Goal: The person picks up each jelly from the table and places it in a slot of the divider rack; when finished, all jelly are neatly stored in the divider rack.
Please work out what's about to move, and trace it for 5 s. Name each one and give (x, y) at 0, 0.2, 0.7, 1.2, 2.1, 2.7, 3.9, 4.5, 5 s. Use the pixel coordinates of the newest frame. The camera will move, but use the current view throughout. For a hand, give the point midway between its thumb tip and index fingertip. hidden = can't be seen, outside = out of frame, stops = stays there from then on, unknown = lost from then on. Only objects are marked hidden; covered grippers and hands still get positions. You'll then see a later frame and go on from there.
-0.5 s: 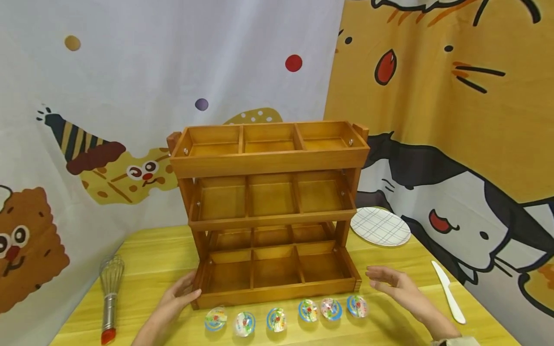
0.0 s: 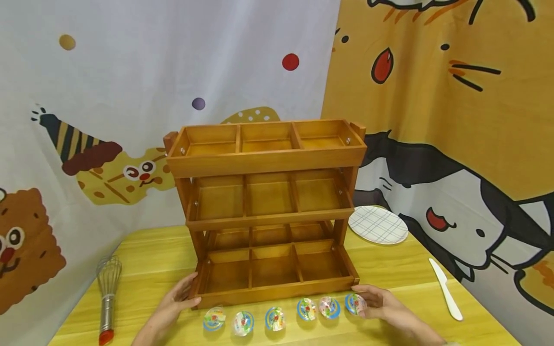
pink jelly cup: (355, 304) (355, 304) (349, 281) (299, 275) (219, 266) stops
pink jelly cup: (329, 308) (329, 308) (329, 308) (329, 308) (329, 308) (329, 308) (329, 303) (264, 259) (227, 279)
right hand: (359, 303) (357, 306) (350, 282) unknown

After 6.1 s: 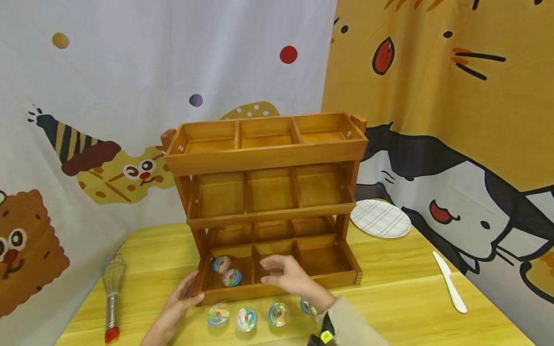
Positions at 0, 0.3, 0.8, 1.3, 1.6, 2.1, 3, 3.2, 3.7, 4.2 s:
yellow jelly cup: (307, 307) (307, 307) (309, 306) (307, 296) (286, 255) (264, 259) stops
right hand: (261, 273) (305, 289) (312, 308) (309, 296) (287, 259) (264, 261) (274, 250) (279, 267) (280, 317) (278, 318)

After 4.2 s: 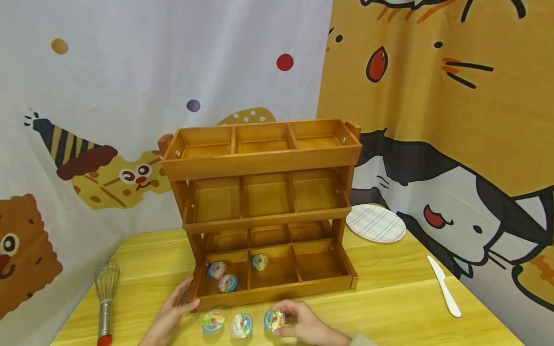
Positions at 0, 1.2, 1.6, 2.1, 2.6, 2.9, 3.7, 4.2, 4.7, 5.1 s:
yellow jelly cup: (274, 320) (274, 270) stops
white jelly cup: (242, 325) (242, 325) (242, 325) (242, 325) (242, 325) (243, 325) (254, 327) (305, 248) (304, 254) (305, 255)
right hand: (273, 323) (273, 272) (270, 277) (264, 258) (240, 323) (238, 330) (252, 330) (302, 253) stops

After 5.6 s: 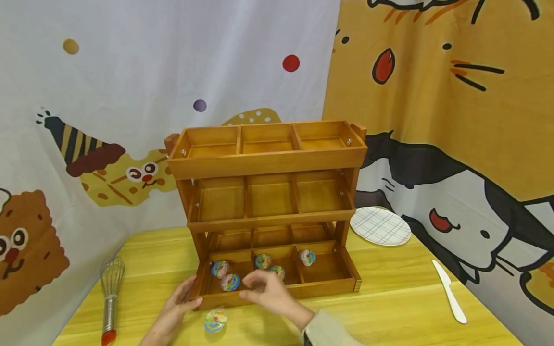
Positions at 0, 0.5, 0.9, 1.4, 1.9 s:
pale yellow jelly cup: (216, 320) (215, 319) (216, 319) (288, 272) (321, 270)
right hand: (245, 287) (211, 321) (210, 322) (283, 274) (319, 269)

